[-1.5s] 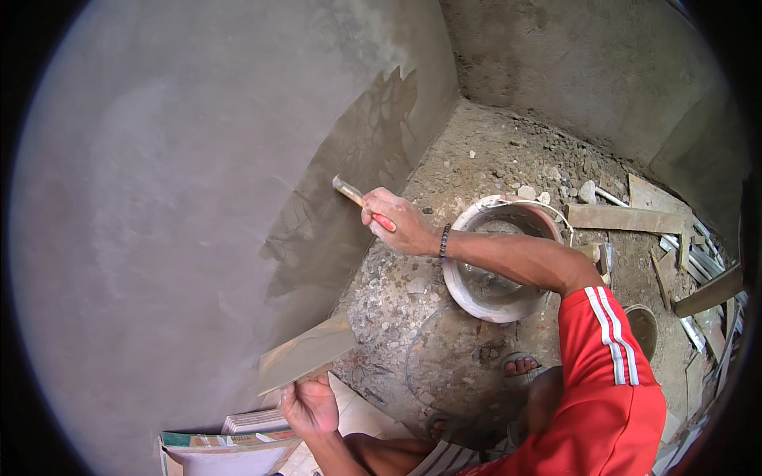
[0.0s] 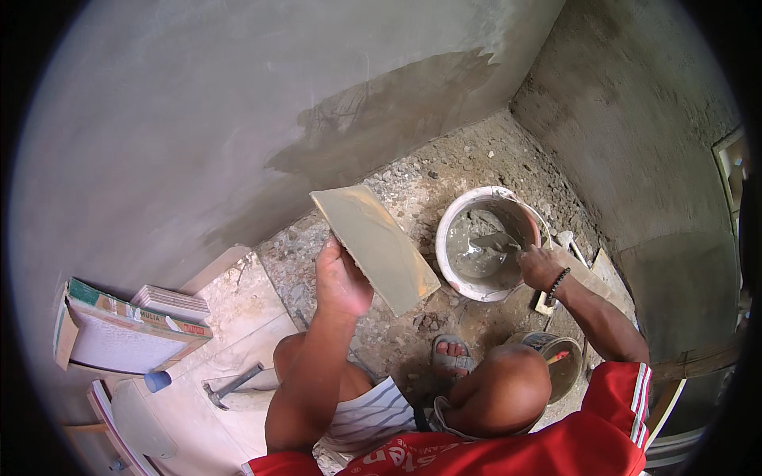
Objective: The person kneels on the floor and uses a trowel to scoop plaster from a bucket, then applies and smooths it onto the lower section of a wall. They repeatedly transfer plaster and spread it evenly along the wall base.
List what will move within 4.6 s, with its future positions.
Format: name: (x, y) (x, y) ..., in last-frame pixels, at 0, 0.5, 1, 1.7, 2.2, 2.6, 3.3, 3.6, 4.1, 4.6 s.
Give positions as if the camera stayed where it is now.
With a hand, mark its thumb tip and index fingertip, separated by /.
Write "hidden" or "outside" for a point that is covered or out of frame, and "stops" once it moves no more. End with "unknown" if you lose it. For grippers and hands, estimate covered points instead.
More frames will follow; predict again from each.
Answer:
wooden plastering float: (376, 248) (378, 226) (375, 227) (376, 229) (379, 225) (394, 229) (422, 235) (440, 227) (448, 226) (442, 222)
metal trowel with wooden handle: (501, 243) (515, 236) (500, 247) (500, 243) (491, 255) (520, 269) (519, 240) (506, 227) (507, 214) (549, 222)
left hand: (334, 230)/(355, 214) (349, 220)/(356, 202) (350, 221)/(351, 200) (352, 219)/(349, 201) (358, 218)/(352, 197) (368, 219)/(370, 200) (393, 214)/(415, 205) (406, 201)/(434, 187) (409, 194)/(439, 184) (410, 196)/(433, 190)
right hand: (524, 263)/(523, 259) (547, 255)/(547, 253) (522, 257)/(525, 257) (520, 254)/(522, 254) (508, 267)/(511, 265) (522, 265)/(521, 263) (563, 266)/(549, 257) (547, 277)/(540, 252) (544, 280)/(542, 246) (578, 274)/(578, 253)

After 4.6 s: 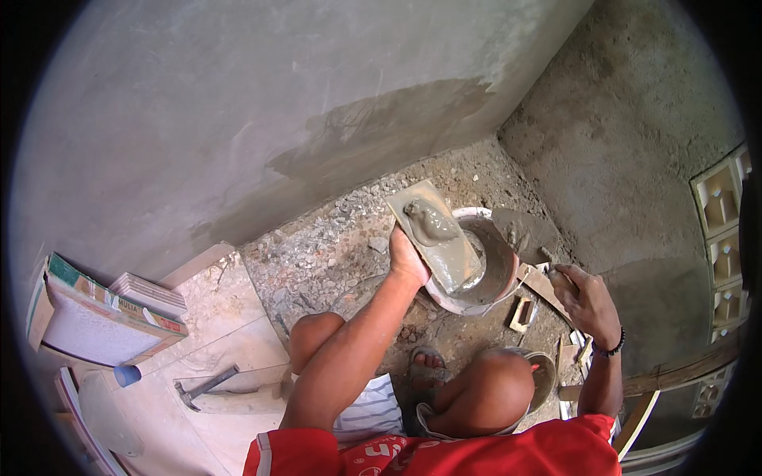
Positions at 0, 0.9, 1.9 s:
wooden plastering float: (435, 236) (425, 240) (421, 249)
right hand: (559, 290)/(559, 271) (447, 238)/(429, 231) (441, 252)/(419, 244)

